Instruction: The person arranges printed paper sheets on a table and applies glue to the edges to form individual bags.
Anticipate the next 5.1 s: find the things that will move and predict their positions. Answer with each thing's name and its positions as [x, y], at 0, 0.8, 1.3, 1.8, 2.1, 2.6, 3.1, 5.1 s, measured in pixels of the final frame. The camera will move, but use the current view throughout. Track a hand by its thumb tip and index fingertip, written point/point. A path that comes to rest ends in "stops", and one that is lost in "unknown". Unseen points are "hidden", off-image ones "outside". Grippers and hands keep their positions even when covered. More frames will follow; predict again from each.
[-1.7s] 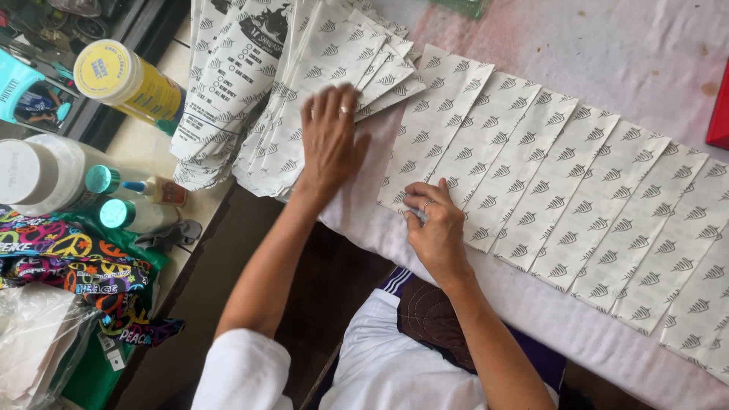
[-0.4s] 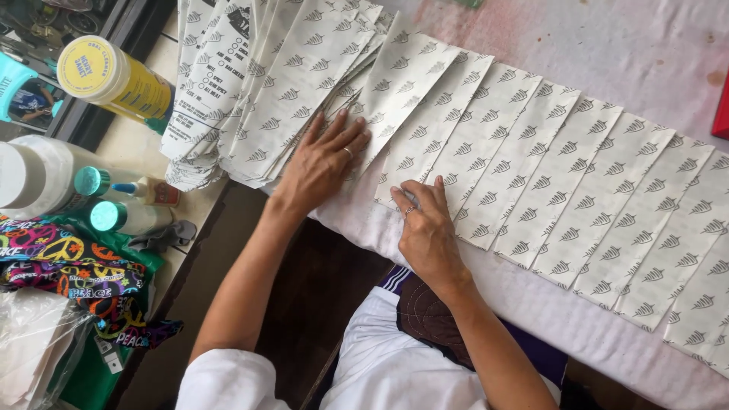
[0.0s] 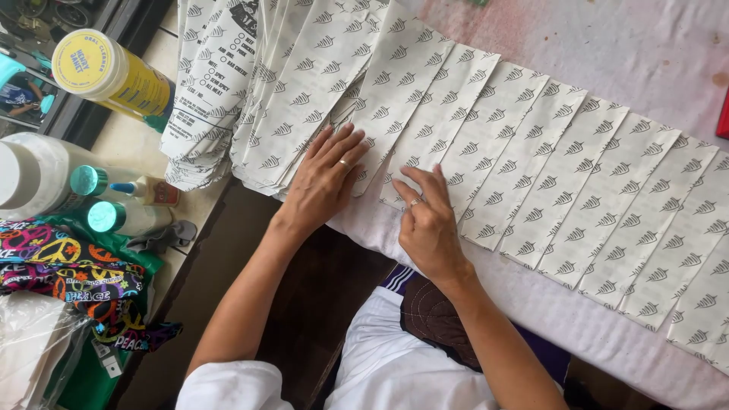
printed white paper bag sheet: [390, 100] [384, 89] [385, 93] [386, 97] [386, 96] [386, 98] [386, 98] [369, 109]
left hand: [364, 166]/[370, 143] [335, 184]/[350, 158] [338, 195]/[345, 173] [338, 196]/[339, 187] [339, 197]/[340, 187] [339, 187]/[335, 184] [339, 186]/[335, 181] [337, 259]/[324, 269]
right hand: [405, 199]/[393, 180] [342, 197]/[345, 177] [343, 202]/[354, 185] [352, 202]/[358, 198] [351, 195]/[357, 196] [353, 194]/[358, 197] [356, 195]/[357, 187] outside

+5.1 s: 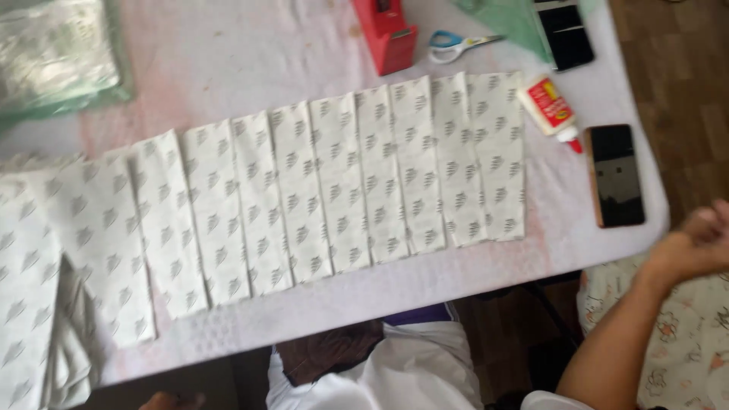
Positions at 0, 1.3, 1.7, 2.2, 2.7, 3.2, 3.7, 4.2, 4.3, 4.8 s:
white glue bottle with red nozzle: [550, 109] [568, 247] [563, 249] [585, 250] [584, 247] [593, 254] [519, 245] [531, 245] [516, 243] [535, 247]
left hand: [207, 374]/[208, 386] [505, 250]/[516, 213] [505, 256]/[519, 211] [505, 237]/[514, 212] [494, 219]/[514, 211] [474, 214]/[486, 211] [469, 262]/[472, 232] [467, 239]/[472, 230] [464, 235]/[472, 231] [422, 235]/[429, 235]
right hand: [702, 197]/[708, 190] [552, 255]/[592, 240] [544, 255]/[587, 241] [571, 253]/[605, 243] [570, 248]/[598, 241] [582, 254]/[608, 247] [501, 256]/[534, 237] [513, 254]/[548, 237] [499, 254]/[531, 236] [518, 255]/[549, 239]

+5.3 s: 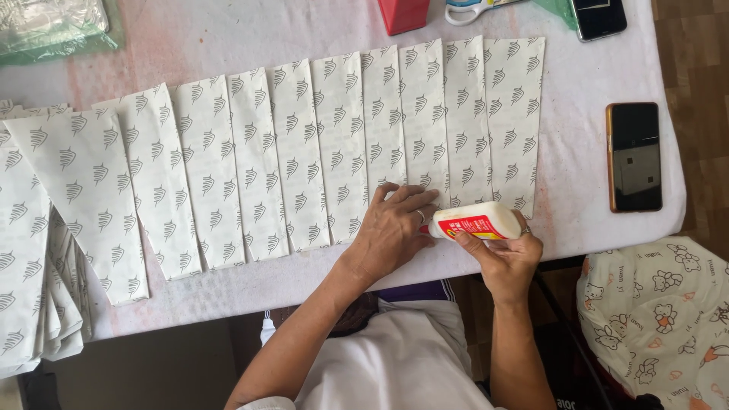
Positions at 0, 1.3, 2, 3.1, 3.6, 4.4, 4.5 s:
white glue bottle with red nozzle: [474, 223] [449, 224] [431, 225] [401, 226] [384, 228] [354, 230] [338, 231]
left hand: [431, 242]/[434, 212] [389, 249]/[386, 224] [381, 227]/[386, 221] [349, 254]/[344, 231] [336, 235]/[343, 230] [300, 265]/[294, 239] [300, 265]/[294, 239]
right hand: [461, 236]/[488, 213] [434, 240]/[458, 215] [421, 240]/[444, 214] [391, 243]/[408, 218] [378, 245]/[396, 219] [342, 247]/[357, 220] [333, 248]/[346, 223]

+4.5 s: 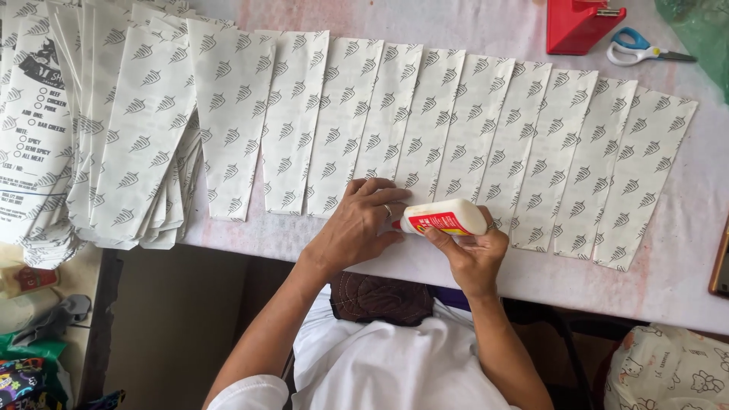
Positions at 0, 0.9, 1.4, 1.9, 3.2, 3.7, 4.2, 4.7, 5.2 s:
white glue bottle with red nozzle: [443, 219] [490, 227] [416, 216] [437, 217] [349, 199] [363, 204] [391, 202] [301, 191] [327, 192]
left hand: [401, 238]/[406, 211] [395, 213]/[401, 211] [359, 233]/[360, 209] [359, 223]/[361, 205] [313, 230]/[310, 205] [311, 211]/[313, 202] [279, 200]/[283, 199] [266, 230]/[262, 202] [270, 215]/[267, 199]
right hand: [432, 232]/[454, 213] [471, 238]/[499, 219] [403, 230]/[423, 207] [423, 229]/[442, 208] [340, 216]/[353, 194] [350, 218]/[365, 196] [378, 218]/[395, 194] [292, 209]/[305, 186] [313, 209]/[327, 186]

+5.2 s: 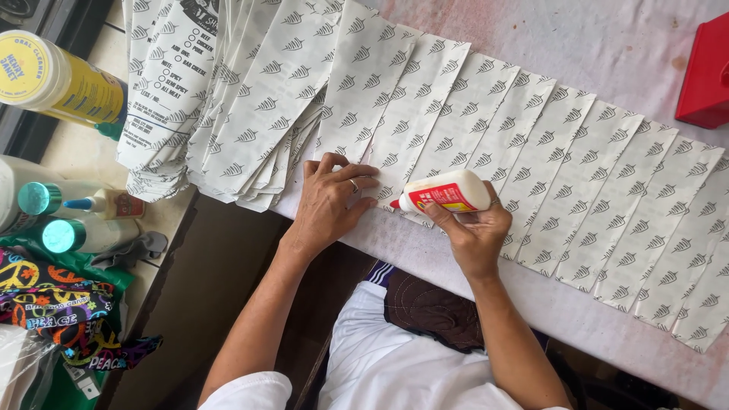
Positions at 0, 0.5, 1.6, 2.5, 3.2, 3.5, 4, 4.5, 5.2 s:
white glue bottle with red nozzle: [444, 195] [433, 198] [359, 177] [367, 181] [472, 203] [687, 331] outside outside outside
left hand: [375, 202]/[377, 186] [363, 187]/[374, 187] [312, 198]/[320, 170] [306, 194]/[320, 171] [312, 188]/[332, 168] [396, 176]/[420, 160] [696, 320]/[712, 321] [699, 336]/[715, 331] [713, 344]/[726, 345]
right hand: [426, 208]/[446, 189] [416, 210]/[436, 190] [340, 193]/[357, 173] [347, 197]/[366, 177] [469, 221]/[487, 205] [714, 342]/outside outside outside outside

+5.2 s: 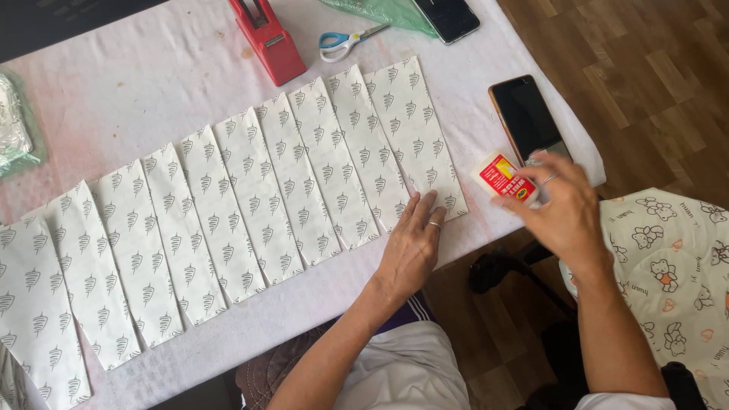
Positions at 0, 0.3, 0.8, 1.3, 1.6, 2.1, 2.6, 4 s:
white glue bottle with red nozzle: [508, 182] [508, 186] [508, 186] [538, 171] stops
smartphone in orange-brown case: [529, 120] [527, 126] [503, 81] stops
right hand: [504, 196]/[526, 168] [517, 164]/[561, 123] [487, 127]/[521, 85] [521, 199]/[545, 161] [464, 220]/[458, 209] [467, 213]/[461, 213] [460, 210]/[461, 211] [470, 93]/[463, 72]

